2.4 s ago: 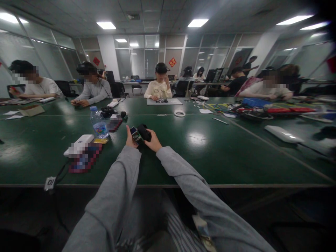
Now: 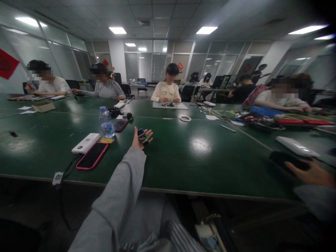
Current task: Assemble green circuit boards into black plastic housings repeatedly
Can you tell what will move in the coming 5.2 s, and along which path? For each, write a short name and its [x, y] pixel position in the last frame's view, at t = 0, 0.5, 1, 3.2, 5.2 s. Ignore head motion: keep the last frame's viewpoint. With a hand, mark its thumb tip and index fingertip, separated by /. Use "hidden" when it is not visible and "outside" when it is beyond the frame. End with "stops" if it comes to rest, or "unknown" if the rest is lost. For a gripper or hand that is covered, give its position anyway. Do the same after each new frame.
black plastic housing: hidden hidden [288, 165] hidden [148, 142]

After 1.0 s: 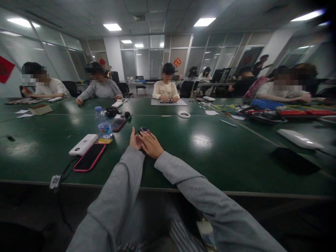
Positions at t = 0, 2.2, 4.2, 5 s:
green circuit board with small screen: [143, 132] hidden [146, 139] hidden
black plastic housing: [291, 160] hidden [144, 142] [154, 134]

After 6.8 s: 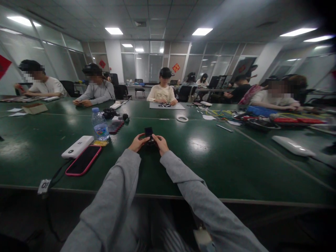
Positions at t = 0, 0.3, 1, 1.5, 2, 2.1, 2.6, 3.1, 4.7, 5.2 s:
green circuit board with small screen: hidden hidden hidden hidden [151, 134] [147, 136] hidden hidden hidden [141, 139]
black plastic housing: [149, 135] [149, 135] [148, 135] [148, 134] [150, 136] [147, 139] [140, 139] [143, 140] [150, 133] [154, 134]
left hand: [149, 138]/[146, 134] [149, 138]/[146, 134] [147, 135]/[145, 133] [145, 134]/[145, 132] [148, 135]/[149, 137] [144, 131]/[149, 136] [135, 130]/[144, 134] [135, 130]/[147, 132] unknown
right hand: [153, 135]/[155, 136] [153, 135]/[154, 137] [163, 126]/[168, 121] [151, 133]/[146, 136] [150, 138]/[156, 131] [148, 142]/[151, 132] [146, 138]/[148, 129] [147, 136]/[145, 137] [151, 136]/[153, 129] [155, 134]/[158, 129]

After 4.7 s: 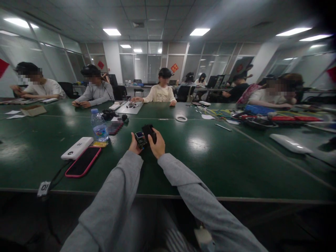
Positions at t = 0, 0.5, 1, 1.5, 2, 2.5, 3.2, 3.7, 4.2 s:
right hand: [150, 136]/[153, 129] [154, 135]/[157, 129] [153, 138]/[155, 131] [153, 139]/[157, 131] [151, 142]/[154, 135] [152, 137]/[156, 127] [152, 139]/[154, 135] [152, 138]/[157, 134] [158, 135]/[158, 136]

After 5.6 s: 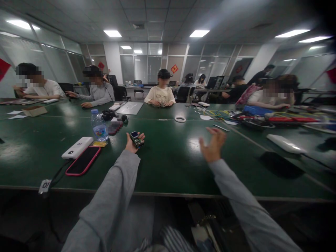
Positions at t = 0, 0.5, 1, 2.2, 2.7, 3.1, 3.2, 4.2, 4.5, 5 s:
green circuit board with small screen: [136, 139] [136, 137] [147, 137] hidden hidden hidden hidden [143, 141] [145, 136] [148, 130]
black plastic housing: [278, 163] [278, 163] [278, 163] hidden hidden hidden hidden [142, 143] [146, 136] [148, 136]
left hand: [129, 133]/[139, 132] [129, 132]/[142, 133] [133, 131]/[146, 130] [137, 131]/[148, 133] [137, 130]/[148, 133] [138, 131]/[147, 132] [137, 131]/[144, 131] [135, 131]/[138, 131] [141, 132]/[144, 134] [148, 138]/[148, 134]
right hand: [201, 138]/[209, 129] [138, 144]/[136, 136] [145, 142]/[150, 133] unknown

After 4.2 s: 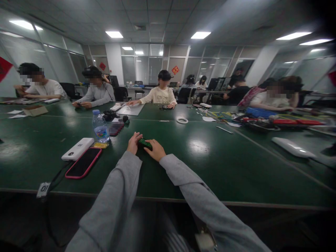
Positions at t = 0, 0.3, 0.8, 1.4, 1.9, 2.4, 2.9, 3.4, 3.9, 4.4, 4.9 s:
green circuit board with small screen: [145, 143] [147, 138] [150, 132] [153, 125] hidden hidden hidden hidden hidden hidden hidden
black plastic housing: [145, 146] [149, 139] [151, 138] [151, 121] [148, 120] [148, 120] [148, 120] [147, 120] [149, 120] stops
left hand: [136, 132]/[140, 133] [144, 134]/[146, 136] [150, 140]/[150, 136] [148, 126]/[148, 126] [145, 123]/[150, 125] [144, 122]/[150, 125] [142, 122]/[150, 125] [141, 121]/[150, 124] [143, 121]/[151, 125] [150, 127]/[149, 124] [149, 127]/[148, 124]
right hand: [146, 148]/[146, 141] [152, 137]/[152, 138] [156, 136]/[153, 137] [152, 129]/[156, 124] [147, 129]/[149, 123] [147, 128]/[149, 124] [147, 128]/[150, 123] [147, 128]/[147, 126] [150, 128]/[150, 126] stops

